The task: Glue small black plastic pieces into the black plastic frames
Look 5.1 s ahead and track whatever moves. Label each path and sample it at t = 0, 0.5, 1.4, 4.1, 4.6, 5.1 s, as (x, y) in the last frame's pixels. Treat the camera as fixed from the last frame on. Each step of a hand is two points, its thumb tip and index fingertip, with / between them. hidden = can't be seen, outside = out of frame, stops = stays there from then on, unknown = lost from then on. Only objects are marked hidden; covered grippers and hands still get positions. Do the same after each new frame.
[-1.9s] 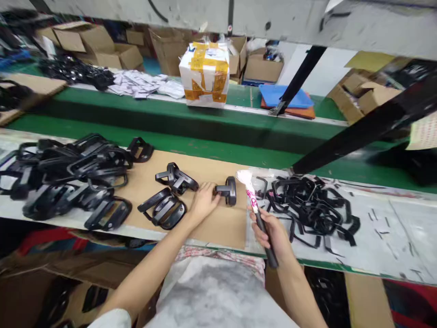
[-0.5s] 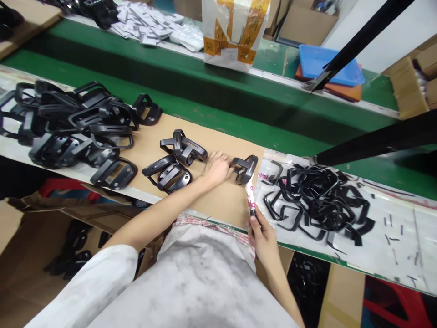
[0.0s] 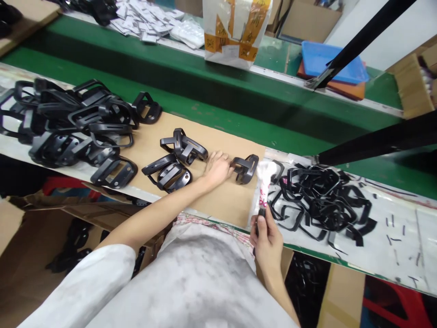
white-headed mallet with black grip: (264, 193) (248, 195) (248, 185) (253, 180) stops
black plastic frame with loop handle: (244, 169) (242, 165) (236, 186) (264, 192) (266, 206) (264, 204)
left hand: (231, 164)/(230, 165) (230, 164)/(229, 164) (245, 166)/(238, 175) unknown
right hand: (257, 214)/(260, 202) (249, 212)/(251, 200) (246, 206)/(246, 191) (249, 203)/(245, 207) (250, 214)/(242, 216) (250, 214)/(242, 218)

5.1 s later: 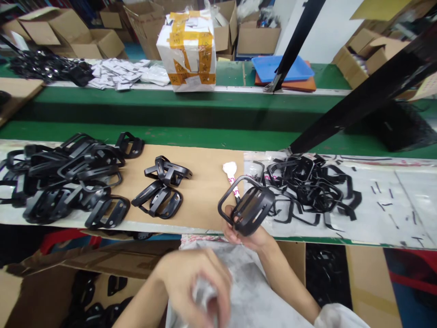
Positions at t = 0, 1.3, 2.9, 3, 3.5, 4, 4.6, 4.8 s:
white-headed mallet with black grip: (234, 186) (241, 193) (238, 204) (239, 203) (257, 197) (245, 191) (231, 183) (231, 183)
black plastic frame with loop handle: (247, 205) (222, 184) (229, 176) (229, 177) (230, 176) (222, 181) (229, 227) (235, 226)
left hand: (219, 307)/(213, 301) (212, 179)/(211, 181) (215, 176)/(215, 177) (215, 176)/(215, 177) (215, 176)/(215, 176) (216, 169)/(216, 178) (236, 198)/(219, 198) (236, 202)/(230, 194)
right hand: (234, 218)/(232, 224) (244, 208)/(241, 200) (238, 223)/(239, 213) (240, 222)/(241, 213) (247, 218)/(250, 207) unknown

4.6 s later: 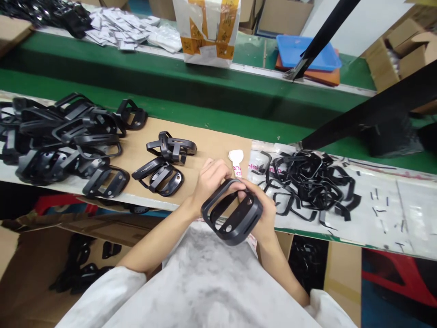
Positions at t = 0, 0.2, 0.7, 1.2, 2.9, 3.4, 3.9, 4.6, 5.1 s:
black plastic frame with loop handle: (232, 211) (238, 212) (271, 189) (266, 187) outside outside outside stops
black plastic frame with loop handle: (160, 144) (160, 144) (160, 144) (160, 144) (160, 144) (160, 144) (160, 144) (160, 137) (141, 119)
left hand: (244, 184)/(226, 182) (243, 188)/(237, 179) (240, 187)/(240, 177) (238, 186)/(238, 178) outside outside outside (152, 139)/(148, 136) (122, 125)/(121, 118)
right hand: (241, 196)/(238, 181) (242, 195)/(240, 184) (248, 189)/(240, 187) (246, 190)/(235, 199) unknown

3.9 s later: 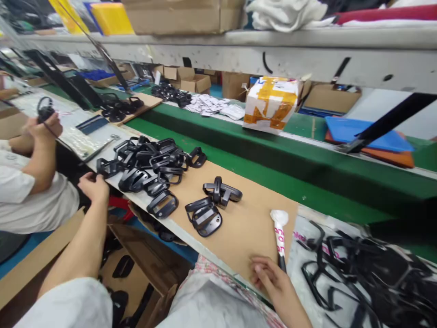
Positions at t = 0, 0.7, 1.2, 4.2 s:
black plastic frame with loop handle: (214, 189) (217, 181) (218, 171) (258, 243)
left hand: (104, 173)/(96, 174) (212, 182)/(205, 176) (205, 172)/(201, 165) (255, 227)/(253, 240)
right hand: (256, 263)/(250, 262) (265, 276)/(257, 272) (315, 244)/(315, 247) unknown

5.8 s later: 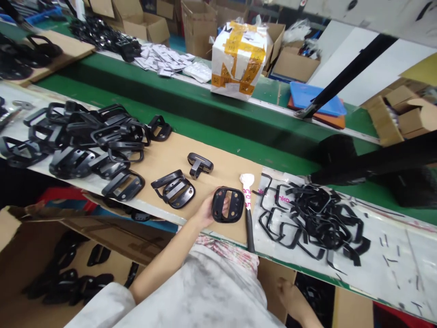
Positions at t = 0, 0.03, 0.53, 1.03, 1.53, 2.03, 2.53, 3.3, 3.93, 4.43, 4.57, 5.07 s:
black plastic frame with loop handle: (227, 205) (228, 204) (240, 215) (240, 218) (243, 221) (245, 226) (243, 220) (242, 225) (240, 230) (243, 229) (247, 225) (255, 217)
left hand: (225, 191)/(223, 200) (225, 190)/(223, 199) (236, 194)/(236, 196) unknown
right hand: (270, 285)/(271, 296) (268, 285)/(270, 297) (251, 202)/(254, 197) (245, 202)/(249, 201) (245, 204)/(243, 199) (245, 208)/(244, 203) (245, 205)/(244, 199) (244, 212)/(241, 203) (240, 215)/(237, 208) (242, 212)/(238, 205) (245, 209)/(243, 202) (257, 200)/(256, 195)

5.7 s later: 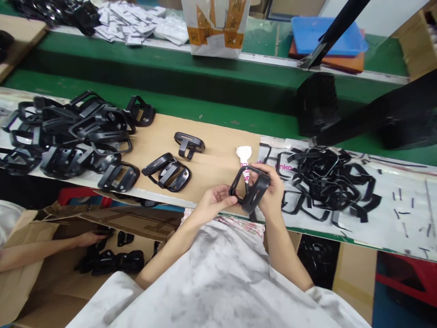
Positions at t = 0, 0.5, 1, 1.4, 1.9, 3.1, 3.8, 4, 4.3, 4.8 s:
white-headed mallet with black grip: (247, 177) (247, 177) (247, 177) (247, 177) (247, 177) (247, 177) (247, 177) (249, 172) (255, 173) (278, 178)
black plastic frame with loop handle: (250, 189) (252, 187) (253, 189) (252, 192) (242, 198) (239, 202) (218, 174) (223, 172) (237, 167) (233, 165)
left hand: (239, 198)/(237, 194) (239, 195)/(238, 192) (231, 188)/(236, 195) (230, 189)/(231, 196) (227, 187)/(232, 187) (230, 184)/(228, 194) (216, 176)/(215, 181) (220, 172)/(221, 174) (223, 164)/(221, 168) (221, 161)/(219, 161)
right hand: (251, 172)/(251, 166) (254, 171)/(253, 166) (254, 173)/(253, 167) (251, 174)/(252, 168) (238, 182)/(237, 176) (237, 184)/(234, 178) (240, 188)/(236, 177) (249, 192)/(237, 179) (256, 184)/(253, 167) (277, 182)/(267, 173)

